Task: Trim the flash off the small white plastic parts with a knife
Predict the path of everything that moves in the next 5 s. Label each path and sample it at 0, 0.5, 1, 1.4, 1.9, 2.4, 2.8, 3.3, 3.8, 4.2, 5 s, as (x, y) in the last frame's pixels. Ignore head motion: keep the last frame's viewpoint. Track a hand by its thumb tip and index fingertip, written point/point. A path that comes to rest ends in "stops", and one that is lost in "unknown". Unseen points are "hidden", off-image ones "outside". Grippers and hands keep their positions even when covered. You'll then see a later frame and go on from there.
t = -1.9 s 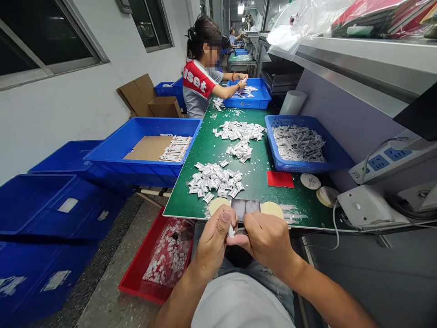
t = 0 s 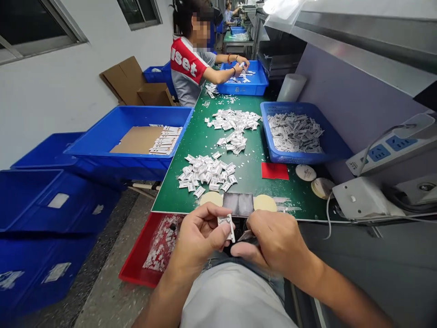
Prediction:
trimming knife with pale handle: (247, 235) (243, 231) (243, 231) (243, 232) (251, 238) (239, 235) (240, 234) (240, 234) (265, 238) (293, 251) (251, 234)
small white plastic part: (227, 227) (227, 230) (226, 229) (227, 228) (226, 220) (226, 236) (227, 237) (229, 236) hidden hidden hidden
left hand: (232, 223)/(229, 215) (232, 226)/(228, 218) (231, 225)/(228, 218) (232, 225)/(229, 218) (230, 218)/(229, 210) (223, 213)/(239, 220) (226, 212)/(241, 224) (226, 211)/(240, 222) (214, 174)/(218, 174) (228, 145)/(225, 140) (224, 207)/(223, 199)
right hand: (236, 258)/(254, 239) (229, 254)/(254, 234) (231, 252)/(255, 235) (232, 244)/(255, 237) (234, 237)/(237, 247) (225, 254)/(239, 231) (225, 255)/(242, 229) (229, 250)/(244, 232) (256, 246)/(260, 252) (297, 234)/(289, 250) (241, 250)/(251, 237)

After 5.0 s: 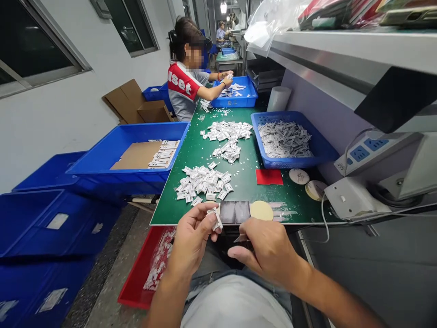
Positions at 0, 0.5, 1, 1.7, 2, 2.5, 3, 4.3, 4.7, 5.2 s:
trimming knife with pale handle: (242, 239) (232, 234) (231, 240) (237, 248) (230, 242) (232, 238) (231, 239) (281, 261) (296, 264) (258, 232)
small white plastic part: (216, 217) (217, 232) (216, 232) (216, 241) (219, 245) (221, 244) (220, 245) hidden hidden hidden
left hand: (216, 214)/(216, 207) (220, 227)/(221, 220) (220, 228)/(220, 222) (210, 218)/(219, 239) (213, 221)/(220, 242) (217, 221)/(227, 235) (217, 221)/(224, 237) (210, 159)/(209, 161) (219, 145)/(217, 142) (198, 201)/(204, 194)
right hand: (232, 254)/(244, 242) (219, 252)/(242, 236) (219, 252)/(244, 242) (221, 255)/(224, 250) (218, 259)/(234, 241) (219, 258)/(237, 238) (219, 258)/(237, 241) (286, 271)/(276, 270) (290, 243)/(286, 254) (247, 234)/(248, 236)

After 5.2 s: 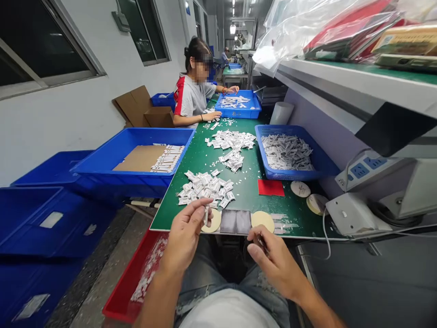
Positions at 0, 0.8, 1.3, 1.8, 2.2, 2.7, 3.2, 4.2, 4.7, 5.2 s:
trimming knife with pale handle: (260, 243) (230, 247) (230, 247) (241, 253) (233, 263) (225, 261) (226, 259) (228, 260) (258, 254) (295, 287)
small white plastic part: (207, 215) (217, 244) (218, 242) (221, 238) (214, 257) (211, 257) (213, 257) hidden hidden hidden
left hand: (204, 208)/(208, 201) (216, 232)/(215, 230) (215, 232)/(215, 229) (219, 235)/(218, 230) (208, 226)/(216, 253) (199, 243)/(215, 256) (201, 246)/(216, 257) unknown
right hand: (250, 245)/(250, 246) (216, 266)/(240, 249) (217, 265)/(242, 253) (226, 252)/(228, 261) (223, 262)/(227, 272) (210, 286)/(232, 261) (213, 280)/(236, 262) (217, 278)/(240, 266) (258, 260)/(261, 274) (288, 253)/(286, 267)

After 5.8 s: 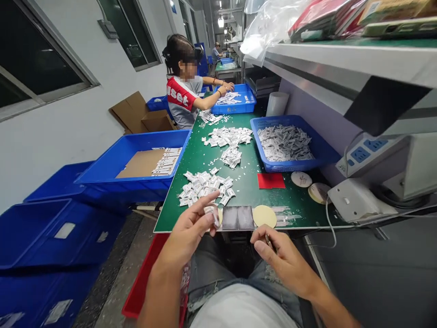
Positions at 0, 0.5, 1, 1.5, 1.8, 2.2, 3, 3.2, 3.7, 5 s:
trimming knife with pale handle: (269, 242) (239, 253) (239, 250) (242, 254) (250, 249) (233, 260) (232, 253) (232, 254) (238, 261) (289, 268)
small white plastic part: (212, 215) (222, 246) (223, 247) (225, 245) (226, 240) (222, 257) (221, 260) (221, 259) (222, 242) hidden
left hand: (213, 212)/(216, 196) (227, 242)/(220, 238) (229, 242)/(222, 238) (229, 239)/(222, 235) (228, 236)/(230, 228) (217, 231)/(237, 240) (217, 234)/(236, 231) (219, 233)/(237, 231) (217, 219)/(233, 220) (226, 168)/(225, 163)
right hand: (256, 245)/(255, 248) (225, 271)/(248, 253) (227, 271)/(251, 252) (232, 272)/(252, 259) (234, 249)/(236, 261) (219, 280)/(233, 250) (221, 278)/(236, 244) (222, 276)/(238, 246) (234, 272)/(242, 266) (282, 243)/(273, 246)

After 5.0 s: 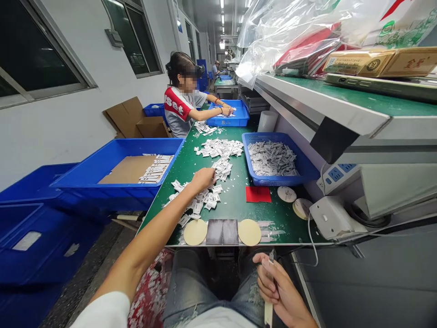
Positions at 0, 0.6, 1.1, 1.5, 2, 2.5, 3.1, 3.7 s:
trimming knife with pale handle: (270, 287) (250, 273) (252, 248) (223, 247) (224, 242) (224, 243) (229, 245) (218, 248)
small white plastic part: hidden hidden (204, 193) (209, 237) (211, 238) (212, 238) (215, 241) (210, 245)
left hand: (216, 179)/(216, 174) (220, 176)/(219, 171) (213, 189)/(215, 184) (211, 232)/(211, 225) (214, 233)/(214, 227) (215, 233)/(215, 227) (209, 230)/(219, 230) (206, 230)/(214, 242)
right hand: (264, 260)/(256, 263) (244, 255)/(237, 255) (247, 246)/(241, 250) (212, 260)/(228, 252) (212, 258)/(233, 246) (215, 255)/(235, 251) (218, 243)/(223, 258) (207, 263)/(226, 251)

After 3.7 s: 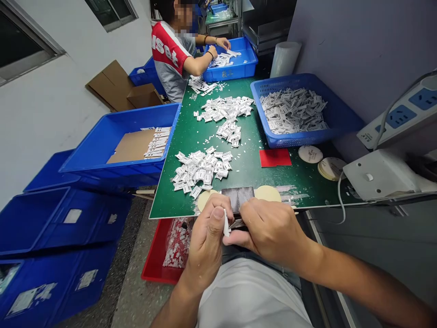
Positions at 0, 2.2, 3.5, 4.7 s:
trimming knife with pale handle: (237, 224) (266, 217) (235, 230) (232, 239)
small white plastic part: hidden (200, 181) (218, 229) (216, 229)
left hand: (219, 207)/(231, 219) (197, 180)/(197, 173) (223, 224)/(223, 216) (207, 208)/(221, 224)
right hand: (225, 245)/(246, 225) (261, 222)/(251, 218) (222, 248)/(249, 231) (219, 267)/(230, 240)

